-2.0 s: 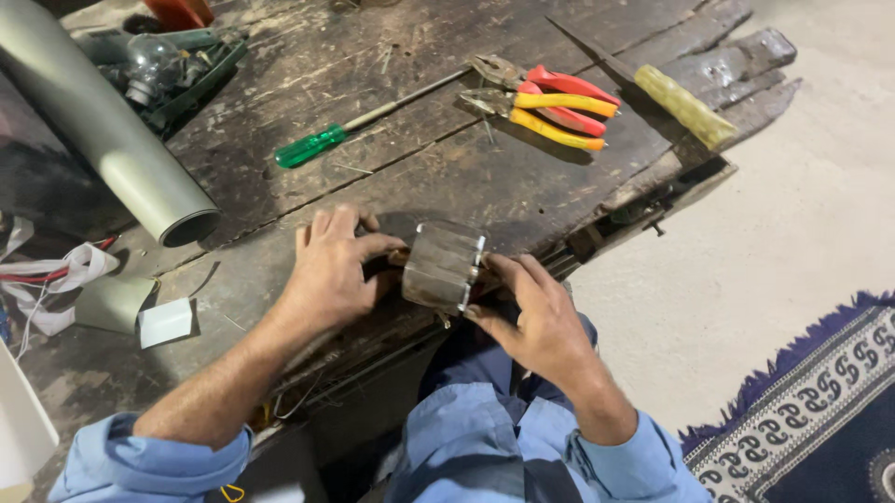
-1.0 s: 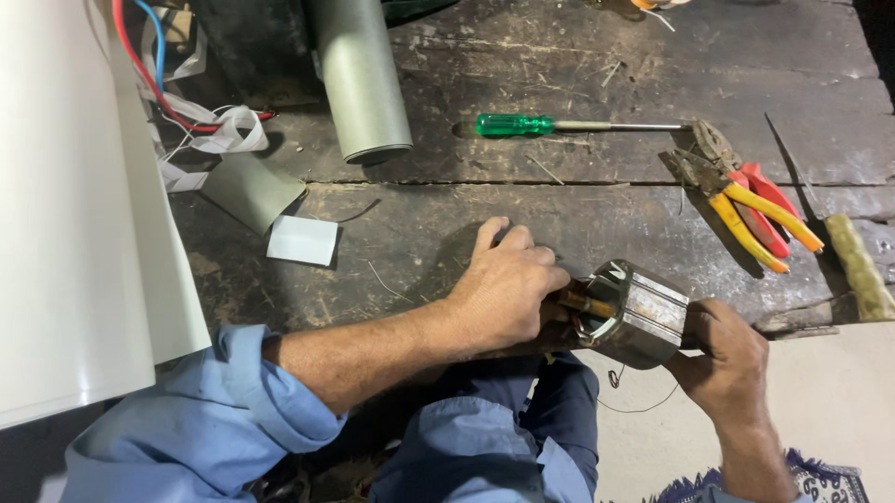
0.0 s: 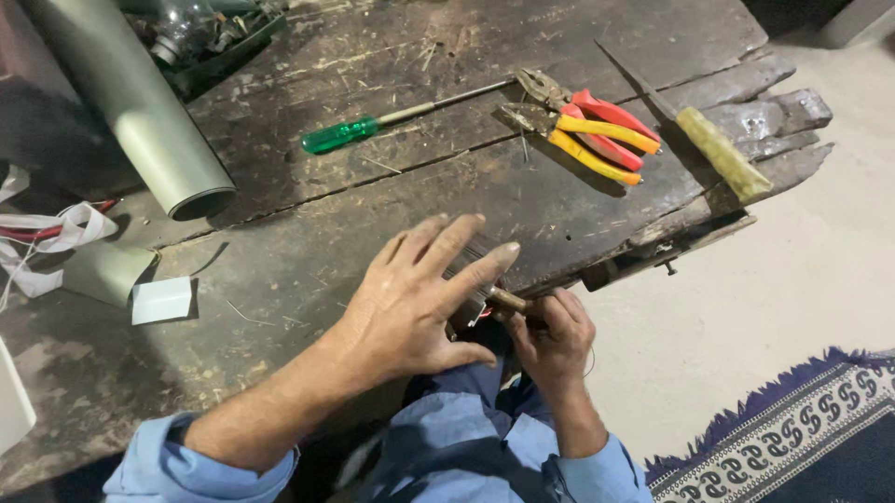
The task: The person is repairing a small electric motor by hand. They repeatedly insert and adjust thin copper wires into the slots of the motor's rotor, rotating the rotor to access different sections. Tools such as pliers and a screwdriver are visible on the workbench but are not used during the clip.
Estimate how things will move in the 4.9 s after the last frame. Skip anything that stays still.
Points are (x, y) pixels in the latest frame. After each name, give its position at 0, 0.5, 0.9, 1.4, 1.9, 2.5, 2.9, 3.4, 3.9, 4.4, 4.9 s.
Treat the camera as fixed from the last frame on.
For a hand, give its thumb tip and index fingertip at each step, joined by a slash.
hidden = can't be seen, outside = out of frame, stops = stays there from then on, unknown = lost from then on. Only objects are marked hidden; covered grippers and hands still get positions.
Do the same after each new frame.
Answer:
small metal motor core with shaft: (468, 284) (457, 298) (454, 278) (450, 252) (450, 252) (450, 252) (451, 254) (458, 257) stops
thin copper wire: (590, 361) hidden hidden hidden (472, 324) (474, 320) hidden hidden hidden hidden (589, 354)
left hand: (484, 349)/(500, 244) (476, 333)/(486, 254) (469, 316)/(486, 234) (519, 417)/(524, 393) (453, 322)/(460, 351) (437, 328)/(434, 307) (437, 215)/(452, 185) (446, 233)/(459, 197) (409, 223)/(396, 199) stops
right hand: (510, 311)/(527, 311) (520, 355)/(535, 383) (542, 433)/(551, 452) (586, 452)/(589, 449) (486, 319)/(483, 311) (499, 342)/(499, 331) (487, 341)/(491, 337) (481, 336)/(490, 324) (489, 308)/(490, 292) (487, 308)/(490, 290) (497, 303)/(495, 283)

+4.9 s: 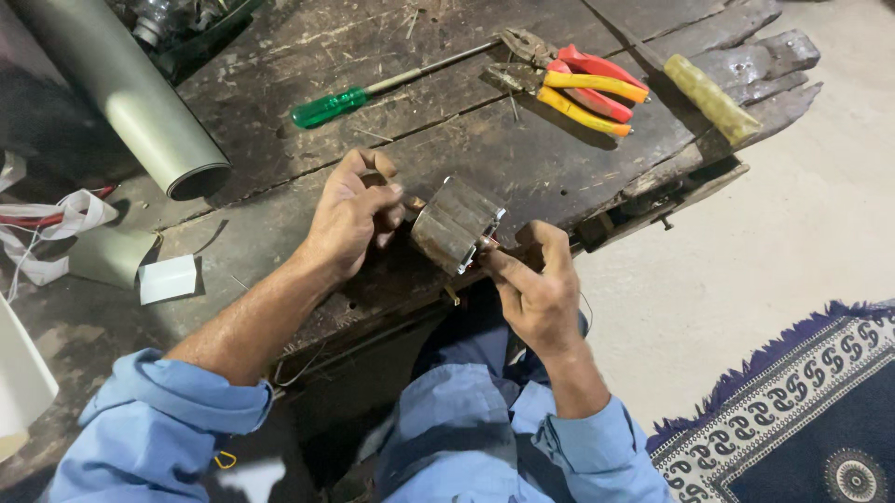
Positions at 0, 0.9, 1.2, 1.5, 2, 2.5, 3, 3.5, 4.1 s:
small metal motor core with shaft: (456, 225) (440, 226) (435, 226) (435, 231) (477, 246) (530, 251) (536, 250) (502, 246) (471, 246)
thin copper wire: (587, 310) hidden hidden hidden hidden (569, 328) (576, 333) hidden hidden
left hand: (399, 191)/(389, 175) (393, 224)/(400, 199) (393, 218)/(407, 184) (392, 231)/(405, 204) (415, 260)/(421, 221) (435, 265)/(444, 235) (435, 268)/(453, 239) (432, 293)/(443, 186) (480, 290)/(505, 228)
right hand: (494, 269)/(491, 247) (502, 272)/(498, 241) (512, 256)/(505, 230) (531, 272)/(520, 251) (519, 299)/(517, 243) (569, 277)/(567, 239) (573, 269)/(590, 267) (542, 279)/(555, 300) (528, 278)/(516, 300)

